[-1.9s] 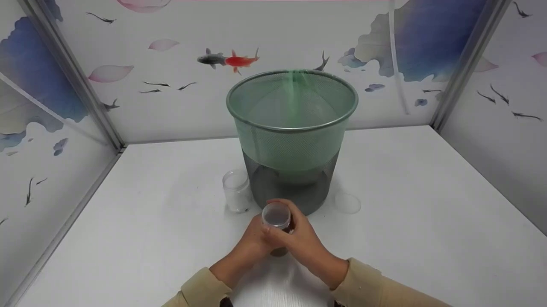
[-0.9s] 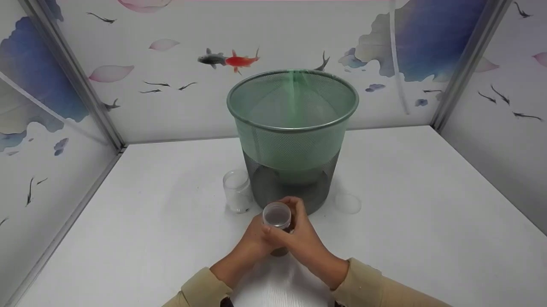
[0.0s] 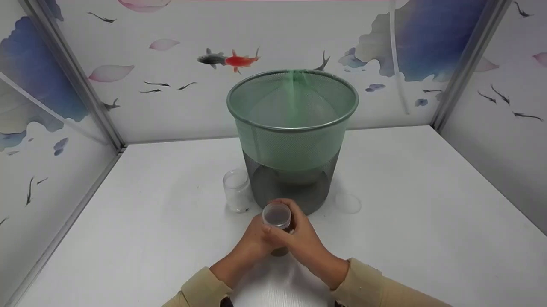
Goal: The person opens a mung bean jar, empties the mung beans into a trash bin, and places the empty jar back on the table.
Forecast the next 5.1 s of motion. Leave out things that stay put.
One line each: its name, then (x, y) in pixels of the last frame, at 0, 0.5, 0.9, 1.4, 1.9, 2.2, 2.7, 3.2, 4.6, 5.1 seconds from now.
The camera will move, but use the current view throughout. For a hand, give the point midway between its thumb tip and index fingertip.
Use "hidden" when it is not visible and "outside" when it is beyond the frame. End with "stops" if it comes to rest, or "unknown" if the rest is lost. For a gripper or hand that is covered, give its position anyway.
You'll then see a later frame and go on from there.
clear round jar lid: (277, 214) (276, 214) (276, 212) (285, 204) (297, 196) (306, 207) (317, 226) (327, 223) stops
right hand: (272, 213) (271, 213) (271, 209) (279, 200) (290, 195) (303, 209) (319, 233) (329, 228) (343, 193) (353, 142)

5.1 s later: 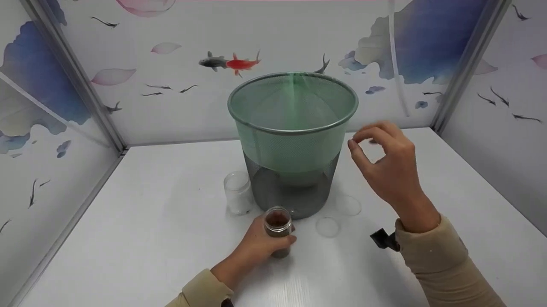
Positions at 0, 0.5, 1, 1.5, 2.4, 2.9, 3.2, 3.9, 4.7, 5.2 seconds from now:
clear mung bean jar: (279, 232) (278, 232) (278, 232) (275, 227) (225, 185) (196, 131) (194, 111) (214, 75) (223, 80) (224, 82)
left hand: (296, 228) (297, 229) (296, 228) (292, 222) (242, 174) (215, 119) (215, 103) (232, 77) (246, 77) (249, 82)
right hand: (353, 144) (323, 125) (323, 134) stops

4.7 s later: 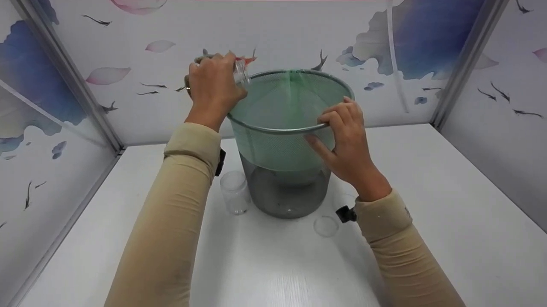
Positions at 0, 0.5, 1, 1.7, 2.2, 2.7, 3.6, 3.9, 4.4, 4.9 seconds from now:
clear mung bean jar: (217, 78) (219, 81) (219, 81) (222, 78) (224, 77) (225, 76) (227, 75) (228, 75) (229, 74) (233, 75)
left hand: (241, 75) (244, 80) (245, 79) (246, 77) (247, 75) (249, 73) (251, 72) (251, 73) (253, 75) (255, 77)

